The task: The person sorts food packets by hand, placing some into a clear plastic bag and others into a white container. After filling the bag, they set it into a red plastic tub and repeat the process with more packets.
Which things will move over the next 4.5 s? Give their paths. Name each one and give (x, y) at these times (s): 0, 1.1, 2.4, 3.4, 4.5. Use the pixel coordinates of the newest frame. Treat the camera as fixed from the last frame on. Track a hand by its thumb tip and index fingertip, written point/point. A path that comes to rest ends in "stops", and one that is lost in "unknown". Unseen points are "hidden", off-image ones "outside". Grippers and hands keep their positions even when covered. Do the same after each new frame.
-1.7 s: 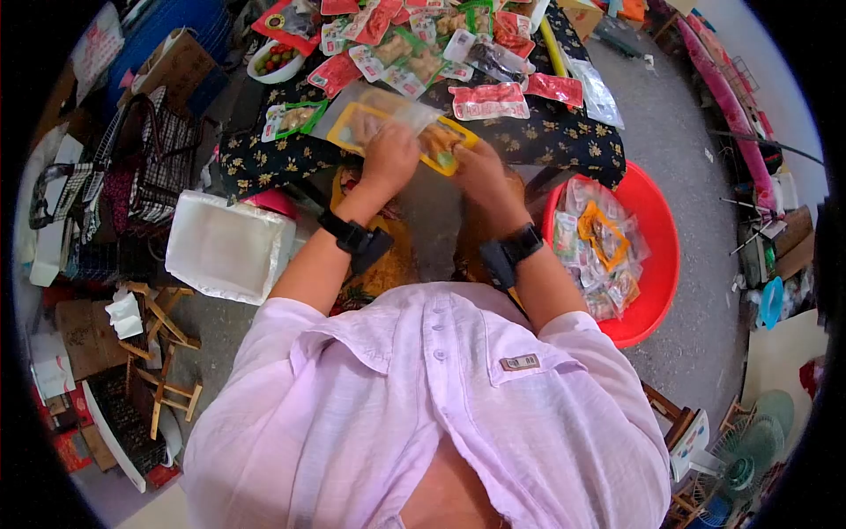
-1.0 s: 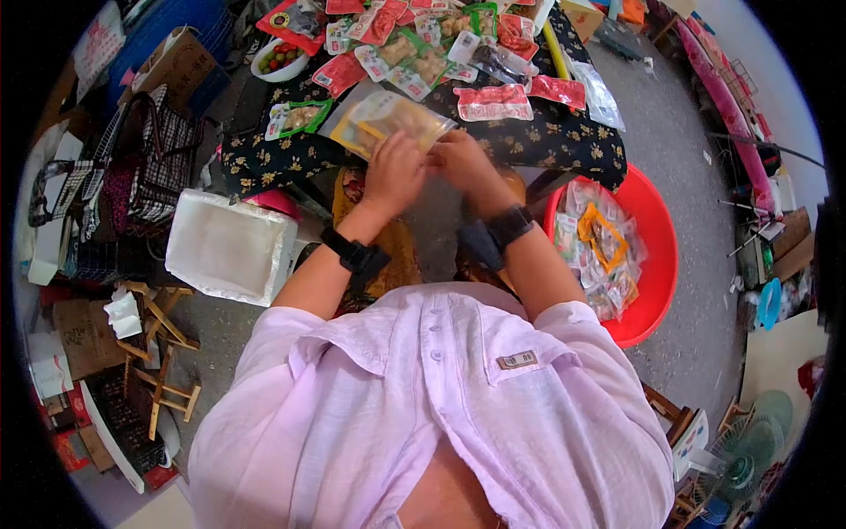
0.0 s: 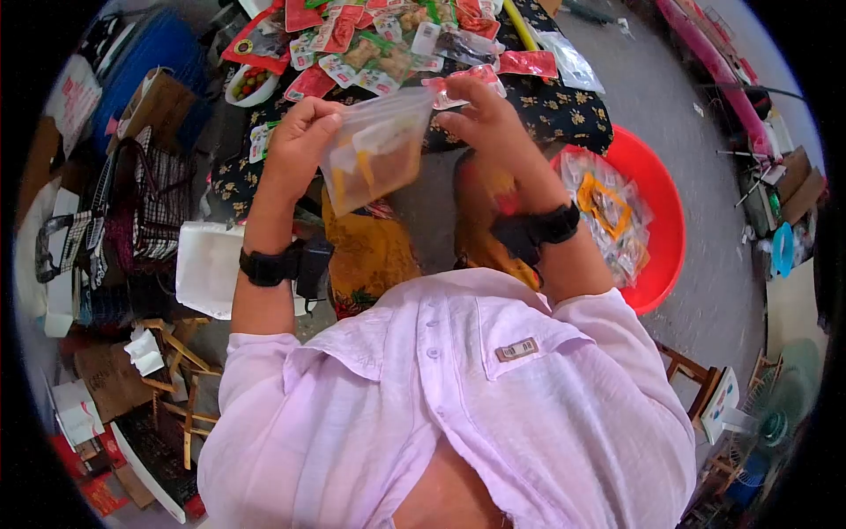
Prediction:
clear plastic bag: (375, 148) (605, 196) hidden hidden hidden
yellow food packet: (386, 165) (597, 200) hidden hidden hidden
left hand: (336, 116)/(345, 114) (370, 189)/(367, 180) (310, 188)/(304, 182) (269, 278)/(261, 276) (216, 274)/(211, 276)
right hand: (441, 118)/(445, 84) (634, 204)/(633, 205) (532, 177)/(529, 171) (473, 173)/(472, 165) (470, 168)/(468, 162)

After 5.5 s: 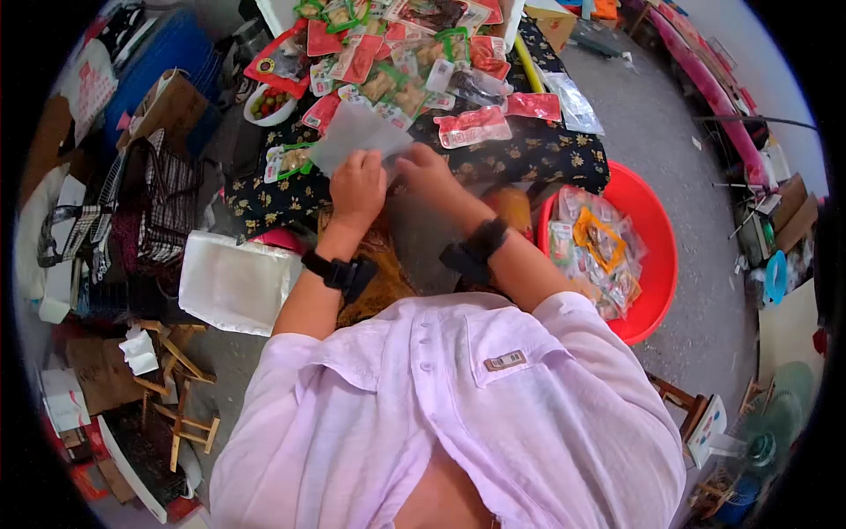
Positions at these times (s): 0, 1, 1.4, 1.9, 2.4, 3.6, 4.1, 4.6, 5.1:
clear plastic bag: (357, 138) (360, 154) (366, 153) (367, 154) (375, 156) (381, 154) (379, 151) (376, 152) (371, 155)
red food packet: (473, 127) (472, 131) (465, 138) (478, 136) (464, 158) (394, 145) (391, 143) stops
red food packet: (534, 106) (534, 106) (534, 106) (534, 106) (534, 106) (534, 106) (533, 105) (517, 117) (468, 141)
left hand: (378, 165)/(377, 155) (405, 167)/(398, 167) (410, 167)/(403, 166) (412, 169)/(404, 169) (426, 165)/(419, 167) (422, 165)/(418, 163) (418, 169)/(415, 167) (417, 172)/(415, 169) (444, 176)/(437, 160)
right hand: (399, 161)/(402, 154) (447, 150)/(454, 137) (432, 176)/(442, 148) (481, 146)/(485, 140) (490, 156)/(484, 156) (421, 167)/(416, 168) (520, 111)/(518, 100) (533, 116)/(533, 116) (477, 158)/(470, 148)

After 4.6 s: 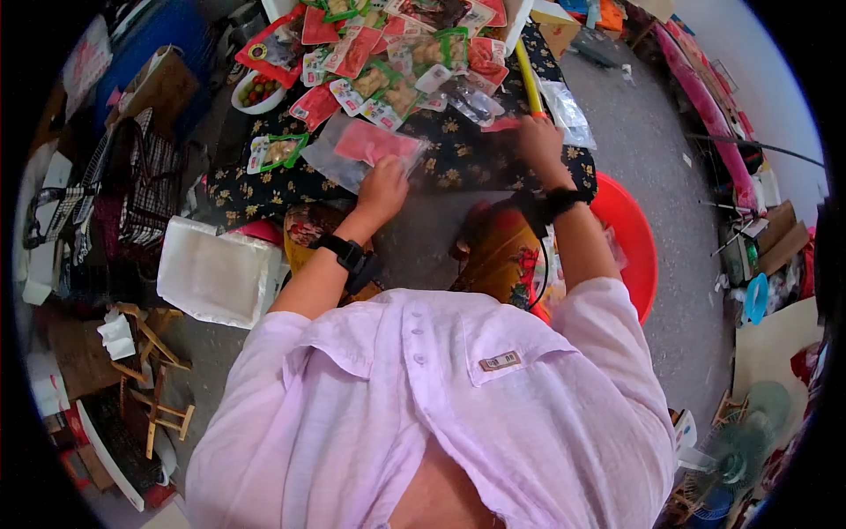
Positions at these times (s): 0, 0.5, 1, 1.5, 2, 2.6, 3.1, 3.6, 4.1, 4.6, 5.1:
clear plastic bag: (362, 152) (357, 156) (357, 156) (358, 157) (358, 158) (358, 159) (365, 163) (366, 164) (372, 167) (480, 170) (598, 276)
red food packet: (509, 124) (456, 150) (451, 188) (458, 187) (443, 184) (430, 177) (376, 173) (362, 172) (362, 177) (488, 189) (590, 277)
left hand: (402, 175)/(400, 171) (429, 184)/(424, 166) (419, 200)/(425, 188) (413, 194)/(410, 176) (399, 175)/(394, 175) (403, 176)/(397, 176) (411, 181)/(406, 179) (407, 192)/(404, 190) (405, 205)/(403, 203) (396, 234)/(394, 219) (359, 252)/(356, 244)
right hand: (526, 127)/(526, 126) (464, 168)/(459, 156) (480, 185)/(454, 178) (487, 203)/(483, 192) (462, 201)/(458, 191) (451, 195)/(445, 182) (412, 186)/(404, 180) (402, 188)/(396, 187) (401, 188)/(399, 194) (484, 163)/(483, 167) (606, 265)/(605, 266)

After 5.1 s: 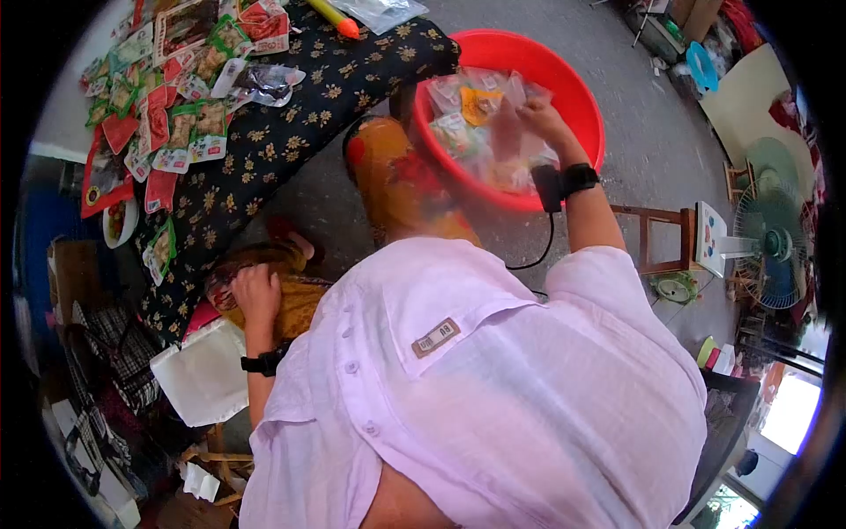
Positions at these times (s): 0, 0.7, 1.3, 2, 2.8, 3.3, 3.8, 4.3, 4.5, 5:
clear plastic bag: (513, 126) (537, 127) hidden hidden hidden hidden hidden hidden hidden hidden
clear plastic bag: hidden hidden hidden hidden hidden hidden (183, 353) (228, 302) (233, 297) (227, 294)
left hand: (274, 273)/(266, 269) (297, 279)/(288, 276) (298, 281)/(292, 280) (261, 303)/(260, 300) (238, 364)/(235, 368) (231, 362)/(232, 365) (206, 350)/(207, 350) (269, 282)/(271, 288) (267, 282)/(269, 287) (226, 304)/(220, 299)
right hand: (517, 109)/(518, 111) (548, 119)/(553, 121) (431, 135)/(431, 129) (361, 156)/(358, 147) (349, 159)/(346, 151) (341, 161)/(337, 152) (306, 186)/(302, 178) (254, 269)/(258, 271) (258, 262)/(261, 265) (248, 275)/(246, 272)

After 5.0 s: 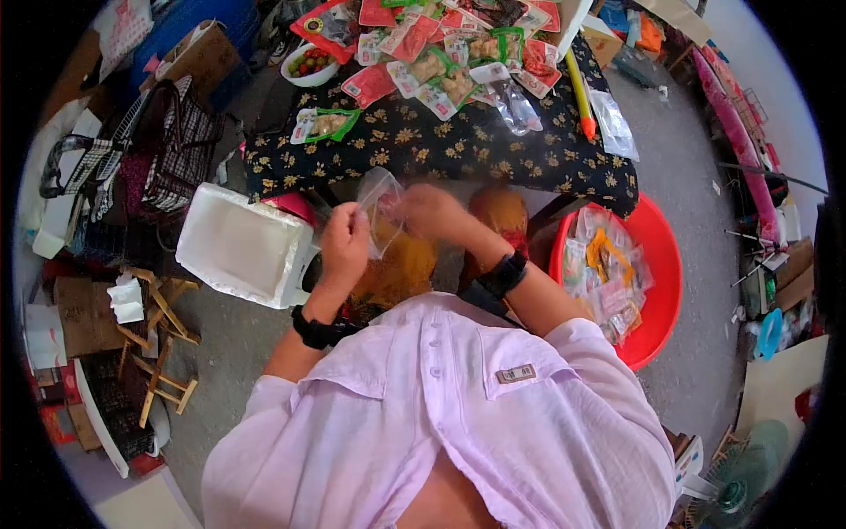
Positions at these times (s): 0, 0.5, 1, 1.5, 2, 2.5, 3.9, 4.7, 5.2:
clear plastic bag: (378, 212) (326, 136) (367, 128) (401, 131) (408, 131) (426, 132) (454, 138) (429, 129) (427, 130)
green food packet: (448, 93) (445, 89) (476, 90) (491, 145) (500, 143) (448, 132) (447, 123) (442, 122) (441, 122)
green food packet: (419, 70) (419, 70) (419, 70) (419, 70) (419, 70) (419, 70) (441, 58) (525, 154) (505, 161)
left hand: (364, 216)/(361, 208) (328, 163)/(325, 142) (403, 135)/(399, 123) (449, 141)/(447, 131) (459, 144)/(455, 130) (470, 149)/(473, 135) (452, 63)/(449, 56) (477, 162)/(468, 153) (467, 151)/(462, 154)
right hand: (402, 217)/(399, 213) (426, 111)/(437, 88) (475, 93)/(477, 93) (525, 144)/(518, 141) (536, 145)/(529, 141) (475, 143)/(476, 139) (507, 119)/(506, 118) (541, 162)/(538, 150) (524, 171)/(518, 158)

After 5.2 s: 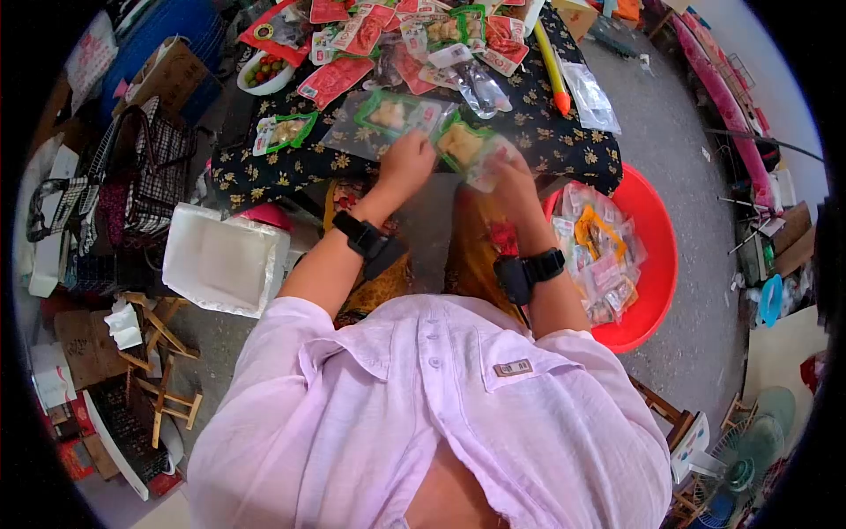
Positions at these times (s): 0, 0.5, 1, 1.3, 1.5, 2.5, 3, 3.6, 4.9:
clear plastic bag: (383, 126) (383, 124) (389, 128) (387, 129) (386, 130) (443, 231) (606, 235) (590, 261) hidden
green food packet: (471, 148) (448, 144) (396, 134) (380, 137) (378, 137) (463, 240) (602, 237) (585, 262) hidden
left hand: (427, 143)/(423, 147) (432, 141)/(428, 140) (431, 157)/(429, 151) (430, 159)/(426, 158) (432, 178)/(428, 159) (416, 189)/(427, 187) (373, 211)/(372, 202) (365, 215)/(364, 204) (257, 228)/(248, 219)
right hand: (489, 158)/(483, 145) (464, 150)/(460, 137) (439, 138)/(434, 146) (424, 145)/(419, 146) (446, 147)/(440, 146) (474, 197)/(475, 189) (614, 252)/(617, 248) (617, 243)/(616, 243) (495, 213)/(495, 203)

